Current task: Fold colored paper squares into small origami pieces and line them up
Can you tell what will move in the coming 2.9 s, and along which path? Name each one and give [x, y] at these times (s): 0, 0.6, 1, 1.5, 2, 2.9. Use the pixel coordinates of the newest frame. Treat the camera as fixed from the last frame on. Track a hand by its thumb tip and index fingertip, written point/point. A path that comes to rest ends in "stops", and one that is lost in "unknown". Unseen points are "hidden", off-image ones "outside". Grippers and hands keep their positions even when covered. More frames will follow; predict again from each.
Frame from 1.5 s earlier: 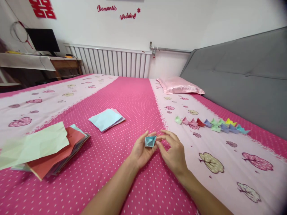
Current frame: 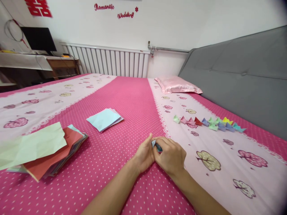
small blue origami piece: [156, 145] [153, 143] [153, 142] [150, 141] [149, 140] [168, 117]
left hand: [153, 134]/[160, 139] [149, 132]/[154, 136] [150, 132]/[156, 134] [151, 132]/[154, 133] [146, 130]/[154, 134] [145, 131]/[151, 136]
right hand: [157, 145]/[154, 143] [154, 144]/[152, 139] [156, 143]/[154, 142] [154, 145]/[151, 139] [155, 146]/[152, 144] [171, 118]/[169, 119]

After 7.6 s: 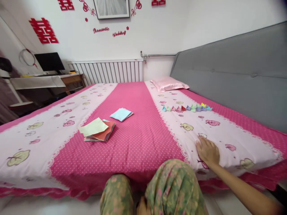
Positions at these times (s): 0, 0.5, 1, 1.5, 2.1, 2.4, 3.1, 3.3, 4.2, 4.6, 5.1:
pale green paper square: [94, 127] [96, 127] [94, 128] [145, 127] [150, 133] [151, 132] [148, 135] [150, 135] [144, 125] [146, 123] [146, 121]
right hand: [199, 142]/[200, 137] [199, 143]/[200, 138] [199, 143]/[200, 138] [199, 141]/[200, 137] [174, 124]/[173, 119] [141, 129]/[142, 124] [154, 131]/[157, 126] [162, 126]/[163, 124] [148, 126]/[145, 121] [150, 123]/[148, 120] [150, 123]/[149, 121]

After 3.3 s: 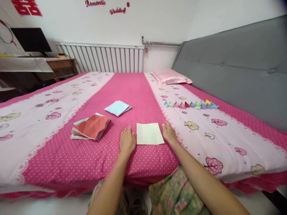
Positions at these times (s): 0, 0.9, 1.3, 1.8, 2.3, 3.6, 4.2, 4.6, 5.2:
pale green paper square: [149, 134] [143, 122] [147, 121] [147, 117] [146, 116] [144, 122] [148, 128] [146, 122] [148, 122]
left hand: [132, 133]/[130, 127] [141, 125]/[138, 119] [146, 122]/[141, 118] [145, 123]/[144, 120] [142, 121]/[141, 120] [139, 119]/[145, 120] [144, 123]/[147, 122] [143, 121]/[147, 119] [147, 121]/[152, 122]
right hand: [164, 125]/[165, 121] [148, 124]/[145, 118] [151, 121]/[148, 116] [152, 121]/[150, 118] [153, 118]/[152, 117] [150, 129]/[147, 128] [150, 127]/[147, 125] [150, 125]/[147, 124] [150, 123]/[150, 125]

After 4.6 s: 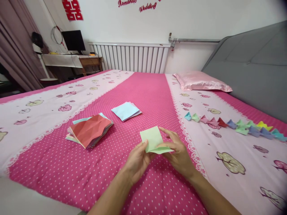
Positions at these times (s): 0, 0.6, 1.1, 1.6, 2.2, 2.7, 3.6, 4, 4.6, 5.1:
pale green paper square: [154, 142] [157, 143] [164, 155] [164, 161] [164, 165] [168, 162] [163, 148] [163, 145] [157, 146] [147, 141]
left hand: [149, 140]/[156, 136] [155, 143]/[163, 145] [167, 158]/[172, 159] [168, 165]/[167, 172] [170, 168]/[168, 176] [174, 166]/[174, 178] [164, 152]/[168, 166] [154, 143]/[161, 147] [152, 144]/[159, 144] [148, 140]/[148, 134]
right hand: [158, 150]/[155, 146] [160, 145]/[160, 147] [162, 143]/[160, 140] [160, 153]/[159, 154] [157, 150]/[160, 159] [161, 143]/[168, 154] [165, 146]/[164, 145] [165, 143]/[163, 142] [161, 153]/[158, 139] [166, 146]/[161, 148]

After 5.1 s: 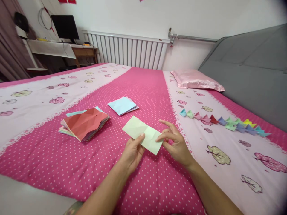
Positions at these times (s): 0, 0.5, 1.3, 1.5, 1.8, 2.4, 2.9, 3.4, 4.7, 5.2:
pale green paper square: [143, 135] [143, 137] [161, 130] [158, 141] [159, 144] [154, 144] [151, 146] [155, 144] [154, 133] [155, 134]
left hand: [145, 134]/[145, 128] [142, 132]/[146, 127] [148, 134]/[138, 121] [152, 139]/[147, 125] [158, 146]/[157, 145] [152, 141]/[151, 140] [150, 136]/[151, 139] [151, 137]/[154, 137] [159, 146]/[156, 142] [152, 141]/[148, 128]
right hand: [162, 139]/[157, 141] [159, 142]/[152, 140] [171, 126]/[168, 127] [167, 128]/[163, 131] [165, 128]/[161, 125] [156, 139]/[154, 139] [158, 138]/[156, 139] [162, 133]/[158, 133] [162, 132]/[163, 127] [164, 130]/[162, 125]

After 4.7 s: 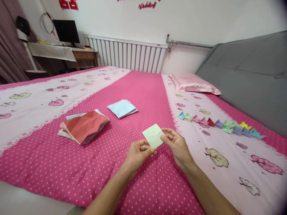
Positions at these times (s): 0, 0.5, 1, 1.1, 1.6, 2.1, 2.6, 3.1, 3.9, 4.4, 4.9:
pale green paper square: [154, 136] [155, 137] [153, 137] [152, 138] [152, 138] [152, 141] [153, 142] [152, 139] [144, 139] [157, 143] [161, 165]
left hand: [159, 148]/[155, 145] [152, 144]/[148, 131] [151, 140]/[146, 127] [150, 141]/[145, 128] [149, 141]/[146, 131] [144, 139]/[146, 134] [141, 140]/[144, 133] [137, 133]/[142, 144] [139, 134]/[143, 129] [132, 131]/[135, 127] [161, 157]/[166, 159]
right hand: [162, 135]/[162, 130] [163, 133]/[161, 128] [161, 134]/[160, 130] [161, 135]/[159, 130] [160, 136]/[158, 130] [156, 146]/[155, 129] [157, 144]/[153, 140] [159, 145]/[159, 148] [156, 147]/[152, 143] [167, 134]/[163, 132] [158, 144]/[157, 130]

